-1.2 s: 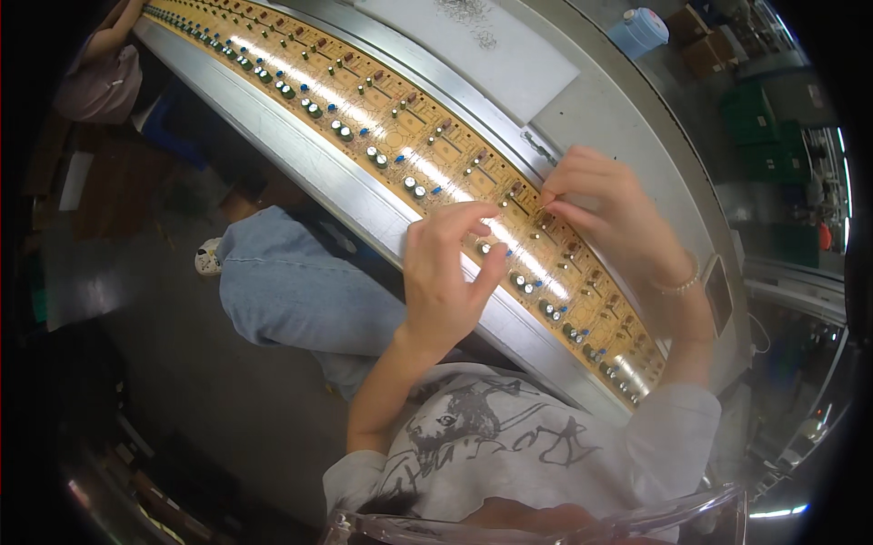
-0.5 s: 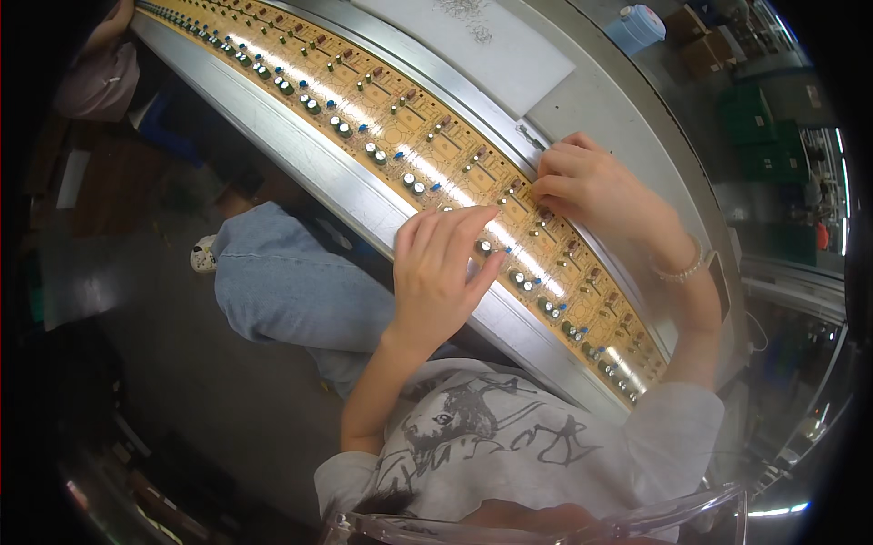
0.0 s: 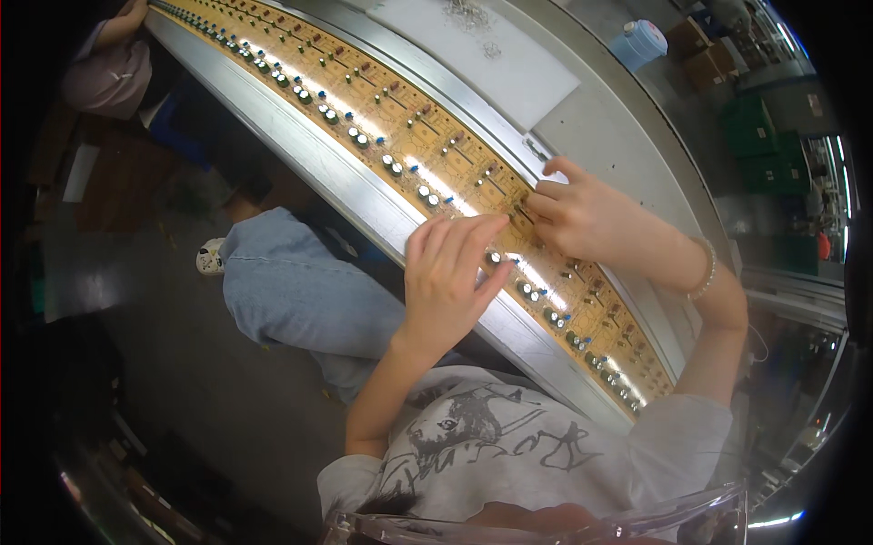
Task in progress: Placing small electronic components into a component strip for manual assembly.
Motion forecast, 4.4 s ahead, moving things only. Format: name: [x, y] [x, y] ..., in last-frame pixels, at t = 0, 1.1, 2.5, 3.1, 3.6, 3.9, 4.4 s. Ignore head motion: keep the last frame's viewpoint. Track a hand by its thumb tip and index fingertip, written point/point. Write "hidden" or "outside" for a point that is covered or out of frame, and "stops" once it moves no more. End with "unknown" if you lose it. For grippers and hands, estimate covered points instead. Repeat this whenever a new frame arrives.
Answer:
yellow circuit board panel: [486, 213] [454, 184] [476, 197] [477, 196] [467, 190] stops
left hand: [500, 261]/[501, 216] [511, 263]/[506, 221] [482, 253]/[491, 220] stops
right hand: [547, 214]/[550, 214] [516, 66]/[516, 64] [537, 211]/[540, 209] [538, 214]/[541, 212] [523, 60]/[522, 60] [502, 38]/[502, 38] [512, 38]/[513, 40]

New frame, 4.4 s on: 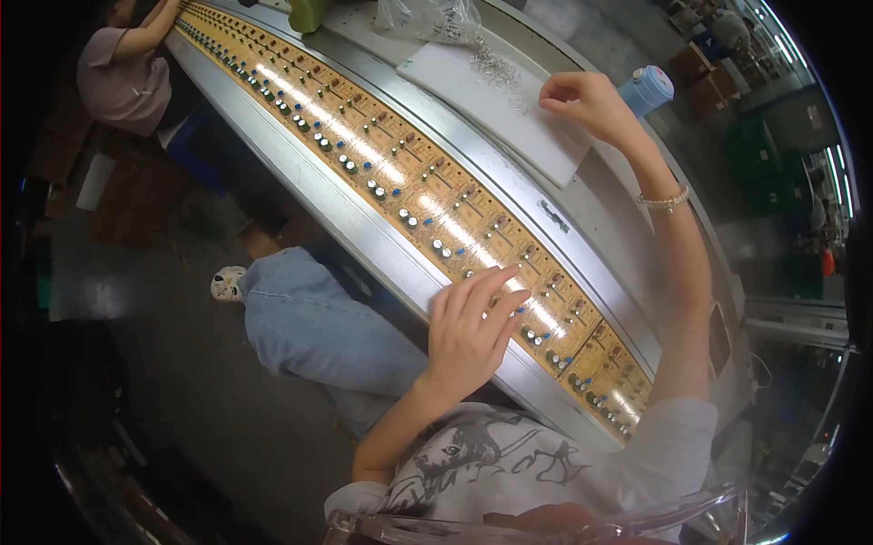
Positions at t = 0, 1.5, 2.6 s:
small electronic component: [542, 105] [563, 127] [553, 262]
right hand: [546, 107]/[546, 107] [568, 128]/[569, 128] [559, 265]/[562, 261]

